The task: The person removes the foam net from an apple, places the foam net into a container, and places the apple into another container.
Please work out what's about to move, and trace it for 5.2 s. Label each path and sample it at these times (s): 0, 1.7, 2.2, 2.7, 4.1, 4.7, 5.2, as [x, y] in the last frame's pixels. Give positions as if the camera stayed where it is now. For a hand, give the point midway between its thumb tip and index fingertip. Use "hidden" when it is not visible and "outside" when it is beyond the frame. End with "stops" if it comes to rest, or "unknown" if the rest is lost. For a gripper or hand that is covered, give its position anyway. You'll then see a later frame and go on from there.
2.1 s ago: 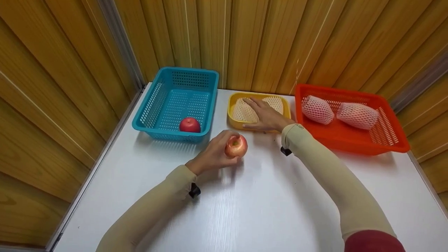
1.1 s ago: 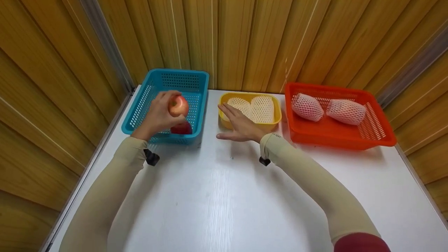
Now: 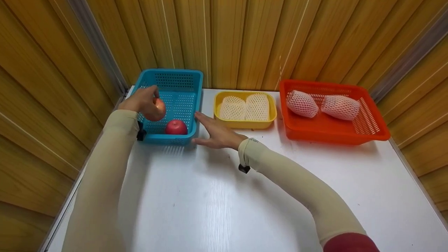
red-yellow apple: [156, 109] hidden hidden [163, 126] [155, 125] stops
right hand: [197, 128] [193, 130] [193, 129] [194, 130] [228, 118] [247, 115] unknown

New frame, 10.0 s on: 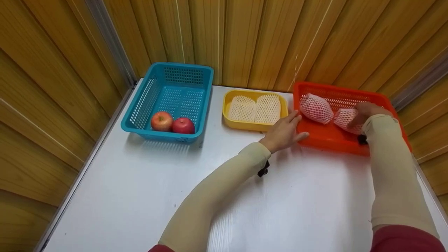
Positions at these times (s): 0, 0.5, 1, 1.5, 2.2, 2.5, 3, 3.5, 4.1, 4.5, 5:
pinkish-red apple: [350, 119] [349, 120] [353, 114] [357, 109] [356, 107] [357, 108] [356, 113] [351, 117] [343, 120] [338, 123] [331, 127]
white foam net: [348, 119] [346, 120] [351, 114] [355, 109] [354, 108] [355, 110] [353, 114] [348, 119] [341, 121] [336, 124] [329, 128]
left hand: [309, 127] [309, 127] [309, 127] [309, 127] [303, 126] [297, 125] [283, 126] [271, 125] [260, 125] [255, 126] [252, 129]

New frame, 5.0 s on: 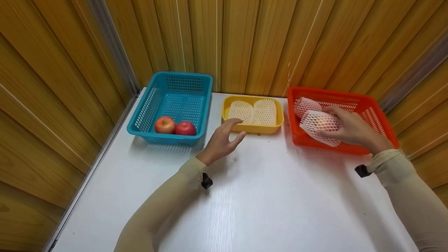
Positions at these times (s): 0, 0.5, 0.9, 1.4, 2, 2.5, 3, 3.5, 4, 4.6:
pinkish-red apple: [323, 126] [315, 128] [308, 130] [295, 133] [278, 140] [266, 145] [259, 151] [255, 155] stops
white foam net: [321, 127] [313, 129] [306, 131] [292, 133] [275, 140] [264, 145] [257, 152] [253, 155] stops
left hand: [249, 130] [244, 129] [241, 130] [239, 131] [235, 136] [231, 141] [229, 144] [229, 146] [230, 150] [241, 156]
right hand: [324, 125] [316, 127] [308, 130] [294, 135] [278, 141] [267, 146] [259, 151] [256, 155] [256, 155] [260, 156]

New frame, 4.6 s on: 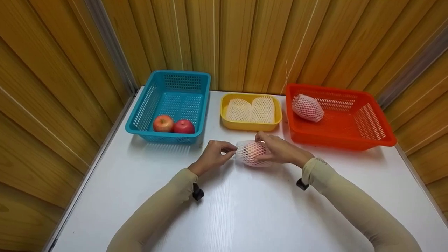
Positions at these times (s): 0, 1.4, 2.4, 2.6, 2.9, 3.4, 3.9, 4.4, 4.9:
pinkish-red apple: [253, 152] [253, 145] [253, 145] [253, 145] [256, 144] [256, 143] [254, 144] [252, 145] [248, 145]
white foam net: [252, 153] [252, 147] [252, 147] [255, 145] [256, 145] [257, 143] [255, 144] stops
left hand: [240, 153] [231, 145] [238, 144] [242, 144] [246, 145] [252, 143] [252, 146] [252, 148] [252, 151]
right hand: [258, 153] [274, 150] [276, 147] [273, 145] [270, 147] [265, 147] stops

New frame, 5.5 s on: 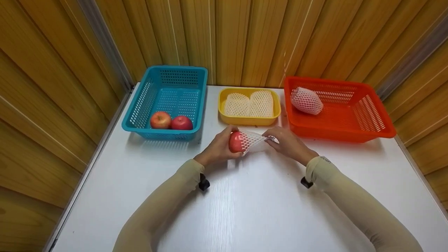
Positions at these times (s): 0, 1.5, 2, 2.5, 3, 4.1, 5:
pinkish-red apple: [239, 142] [229, 149] [230, 148] [230, 147] [230, 147] [231, 148] [218, 121]
white foam net: [253, 142] [256, 135] [250, 120] [244, 102] [244, 96] [237, 98] [237, 102]
left hand: [245, 145] [236, 153] [237, 151] [238, 150] [238, 150] [239, 151] [227, 125]
right hand: [267, 142] [266, 132] [264, 126] [259, 116] [256, 113] [250, 112] [246, 116]

